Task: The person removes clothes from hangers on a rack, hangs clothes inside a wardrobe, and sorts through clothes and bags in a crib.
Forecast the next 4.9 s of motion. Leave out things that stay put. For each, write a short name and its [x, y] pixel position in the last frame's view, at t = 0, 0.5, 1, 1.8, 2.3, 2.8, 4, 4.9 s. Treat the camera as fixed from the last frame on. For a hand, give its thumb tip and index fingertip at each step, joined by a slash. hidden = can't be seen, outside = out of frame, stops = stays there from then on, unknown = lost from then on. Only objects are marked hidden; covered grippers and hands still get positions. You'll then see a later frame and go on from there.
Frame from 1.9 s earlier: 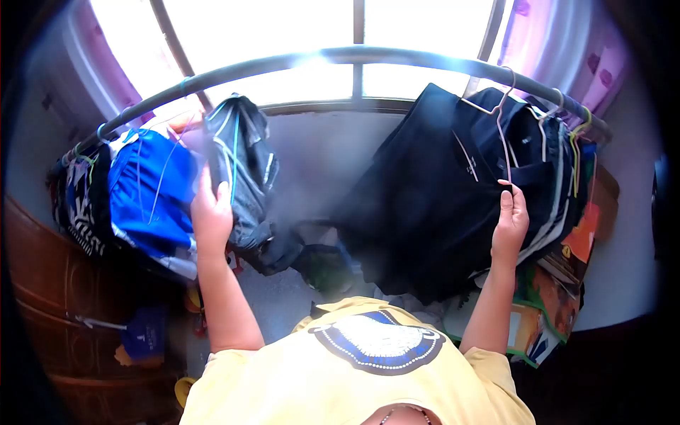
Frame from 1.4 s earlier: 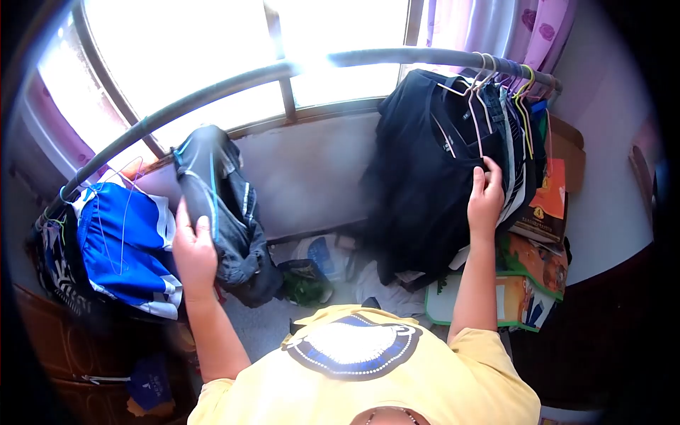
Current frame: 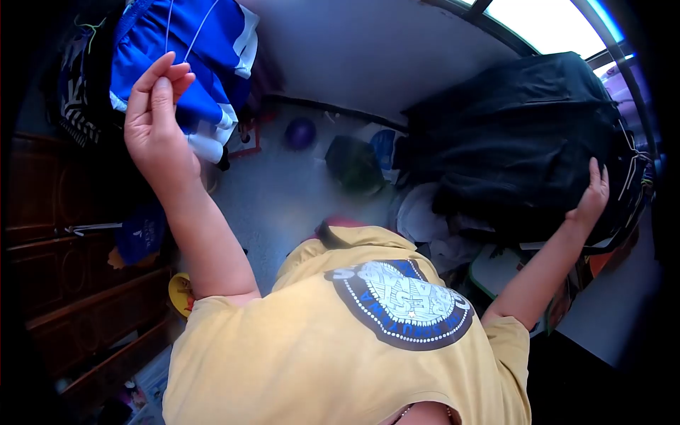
dark gray shorts on teal hanger: [515, 138] [538, 155] [542, 147] stops
blue and white sports shorts: [186, 58] [186, 58] [186, 58] [186, 58] [186, 58] [176, 33] [280, 3] [280, 3]
empty purple wire hanger: [186, 32] [186, 32] [186, 32] [186, 32] [187, 10] outside hidden hidden
left hand: [159, 78]/[171, 57] [114, 155]/[120, 133] [110, 171]/[113, 150] [87, 151]/[91, 139] [96, 91]/[95, 66] [172, 45]/[155, 7] [47, 89]/[44, 89] [50, 71]/[58, 67]
right hand: [594, 157]/[597, 161] [613, 180]/[614, 183] [521, 184]/[539, 176] [179, 113]/[171, 97] [179, 6]/outside outside unknown

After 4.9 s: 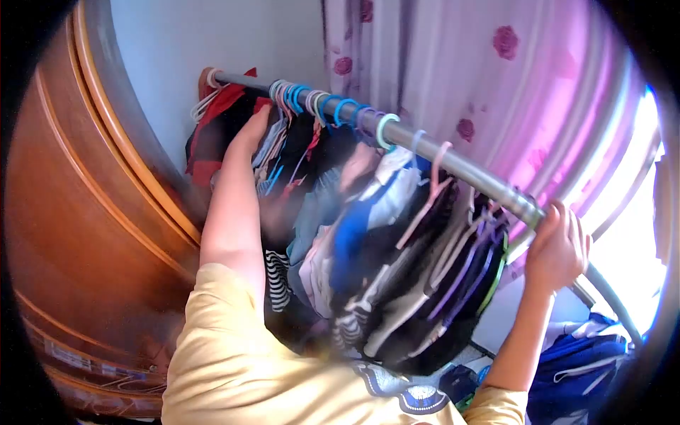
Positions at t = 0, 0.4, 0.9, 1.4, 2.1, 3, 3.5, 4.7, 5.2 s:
bunch of assorted clothes on hangers: [372, 239] [400, 243] [442, 294] [435, 299] [472, 276] [430, 276] [423, 263] [449, 296] [424, 282]
white long-sleeved top: hidden hidden hidden hidden [337, 180] [302, 172] [275, 158] [231, 115] [221, 119]
light gray shirt with white collar: hidden hidden hidden hidden hidden [339, 171] [339, 171] [339, 171] [312, 199]
left hand: [267, 102]/[277, 110] [327, 86]/[342, 104] [380, 118]/[379, 124] [368, 116]/[378, 108] [368, 125]/[380, 100] [306, 86]/[316, 79] [258, 68]/[265, 68] [233, 48]/[225, 41] [340, 145]/[349, 141]
right hand: [555, 206]/[554, 203] [555, 158]/[565, 178] [621, 192]/[622, 198] [626, 206]/[621, 215] [491, 75]/[516, 85] [517, 75]/[522, 95] [515, 72]/[523, 92] [534, 94]/[537, 114] [531, 79]/[538, 97]

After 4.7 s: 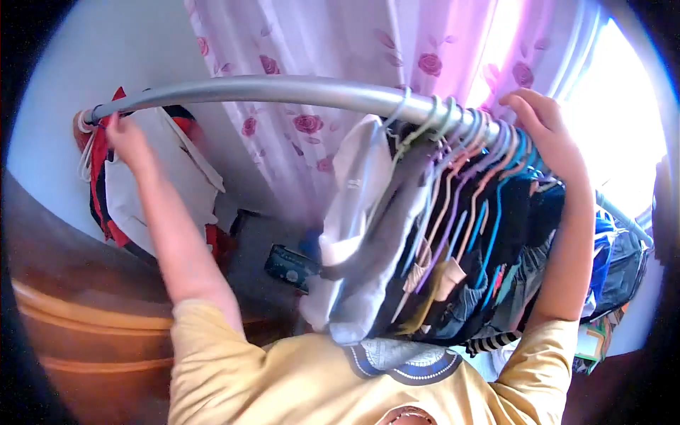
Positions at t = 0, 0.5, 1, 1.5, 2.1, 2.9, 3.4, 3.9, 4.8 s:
bunch of assorted clothes on hangers: [457, 244] [444, 253] [477, 265] stops
light gray shirt with white collar: [348, 202] [335, 244] [323, 253] [330, 241] [325, 280] [273, 231] [200, 191] [109, 218] [109, 218]
blue lace garment: hidden hidden hidden hidden hidden [357, 303] [357, 303] [357, 303] [254, 265]
left hand: [128, 113]/[114, 110] [346, 190]/[342, 176] [316, 186]/[289, 151] [325, 185]/[310, 156] [275, 217]/[288, 198] [195, 152]/[198, 145] [119, 150]/[118, 156] [343, 181]/[329, 153] [193, 153]/[201, 145]
right hand: [511, 99]/[506, 104] [517, 97]/[514, 100] [511, 216]/[525, 181] [477, 313]/[478, 297] [481, 313]/[472, 297] [485, 323]/[469, 297] [483, 319]/[466, 293] [481, 313]/[464, 291] [484, 326]/[469, 302]

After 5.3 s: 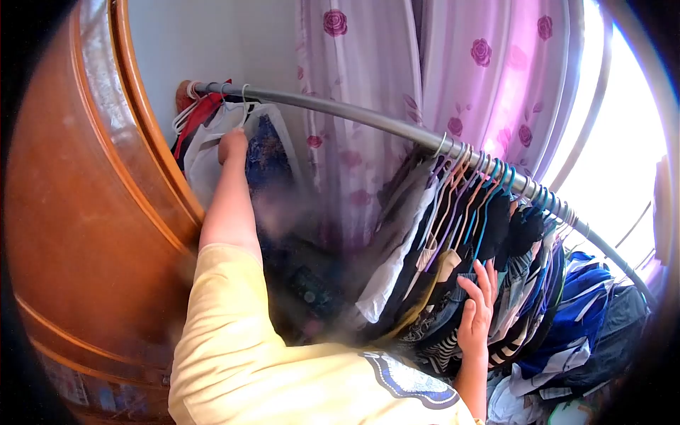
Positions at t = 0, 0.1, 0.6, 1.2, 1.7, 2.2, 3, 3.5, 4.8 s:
charcoal garment on mint hanger: [395, 207] [395, 207] [395, 207] [387, 206] [282, 181] [331, 160] stops
pale blue garment: [398, 250] [398, 250] [398, 250] [398, 250] [398, 250] [398, 250] [332, 218] [294, 206] [370, 168]
black garment on light blue hanger: hidden hidden hidden hidden hidden hidden [410, 244] [410, 244] [393, 273]
left hand: [239, 129]/[236, 135] [232, 129]/[230, 137] [410, 215]/[403, 198] [367, 182]/[361, 167] [254, 137]/[246, 130] [411, 220]/[405, 204] [295, 160]/[294, 156] [250, 141]/[249, 139] [400, 213]/[403, 209]
right hand: [471, 299]/[460, 282] [469, 298]/[460, 281] [471, 296]/[461, 280] [470, 302]/[461, 285] [468, 302]/[460, 286] [466, 304]/[460, 286] [465, 305]/[461, 286] [467, 304]/[461, 285] [434, 265]/[437, 241]

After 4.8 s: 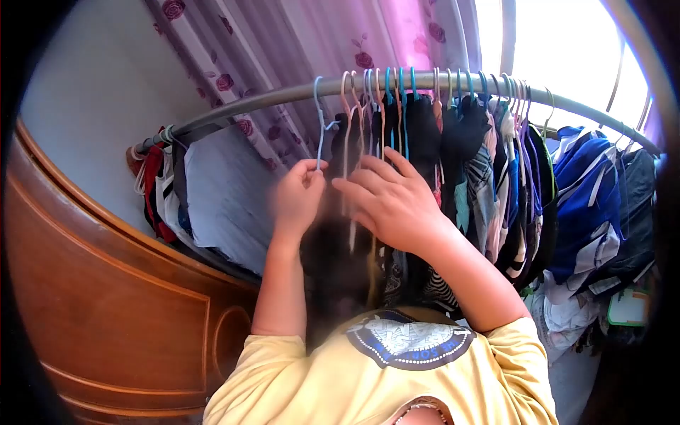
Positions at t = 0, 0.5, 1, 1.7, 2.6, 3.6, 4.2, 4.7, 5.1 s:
black garment on light blue hanger: [327, 234] [296, 230] [265, 232] [227, 207] hidden hidden hidden hidden hidden
black garment on pink hanger: hidden [346, 185] [346, 185] [339, 230] [254, 219] [187, 221] stops
beige-gray trousers: hidden hidden hidden [356, 215] [356, 215] [324, 209] [267, 224] [174, 205] [174, 205]
black garment on purple hanger: hidden hidden hidden hidden hidden [356, 173] [356, 173] [356, 173] [344, 203]
left hand: [318, 172]/[322, 166] [239, 175]/[245, 171] [194, 178]/[199, 175] [344, 164]/[351, 163] [208, 172]/[214, 174] [316, 168]/[321, 172] [213, 173]/[215, 174] [292, 167]/[293, 161] [335, 176]/[338, 179]
right hand: [360, 211]/[346, 185] [364, 209]/[356, 195] [362, 207]/[349, 193] [375, 201]/[363, 189] [372, 201]/[358, 189] [382, 200]/[370, 192] [377, 202]/[368, 198] [380, 199]/[378, 189] [385, 203]/[384, 198]

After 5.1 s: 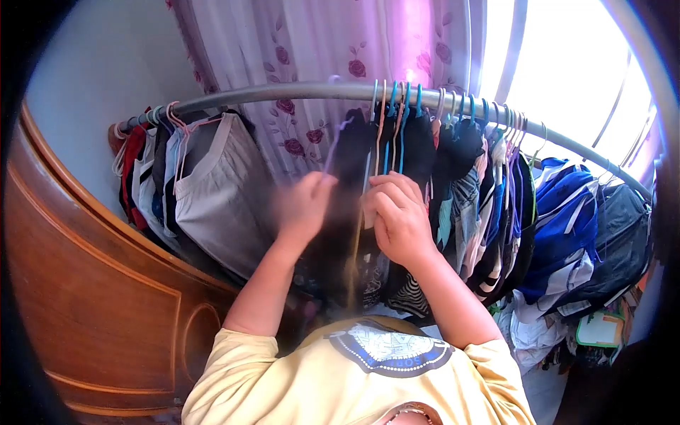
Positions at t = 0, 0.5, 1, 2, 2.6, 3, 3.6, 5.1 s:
black garment on purple hanger: [335, 207] [281, 217] [248, 213] [214, 141] [214, 141] [214, 141] [214, 141] hidden
mustard yellow T-shirt: [356, 250] [356, 250] [356, 250] [279, 209] [247, 202] [239, 196] stops
black floral garment with beige waistband: hidden [366, 273] [366, 273] [366, 273] [366, 273] [366, 235] [291, 212] [244, 201]
black garment on teal hanger: hidden hidden hidden [382, 150] [382, 150] [382, 150] [382, 150] [351, 203]
left hand: [327, 180]/[328, 183] [225, 170]/[229, 172] [207, 164]/[200, 154] [228, 165]/[228, 170] [204, 162]/[194, 162] [367, 186]/[364, 183] [254, 166]/[259, 173] [330, 162]/[329, 166]
right hand: [376, 212]/[376, 207] [371, 214]/[370, 206] [374, 211]/[374, 203] [378, 211]/[369, 207] [378, 213]/[372, 209] [381, 213]/[376, 210] [381, 212]/[377, 212] [391, 214]/[384, 202]

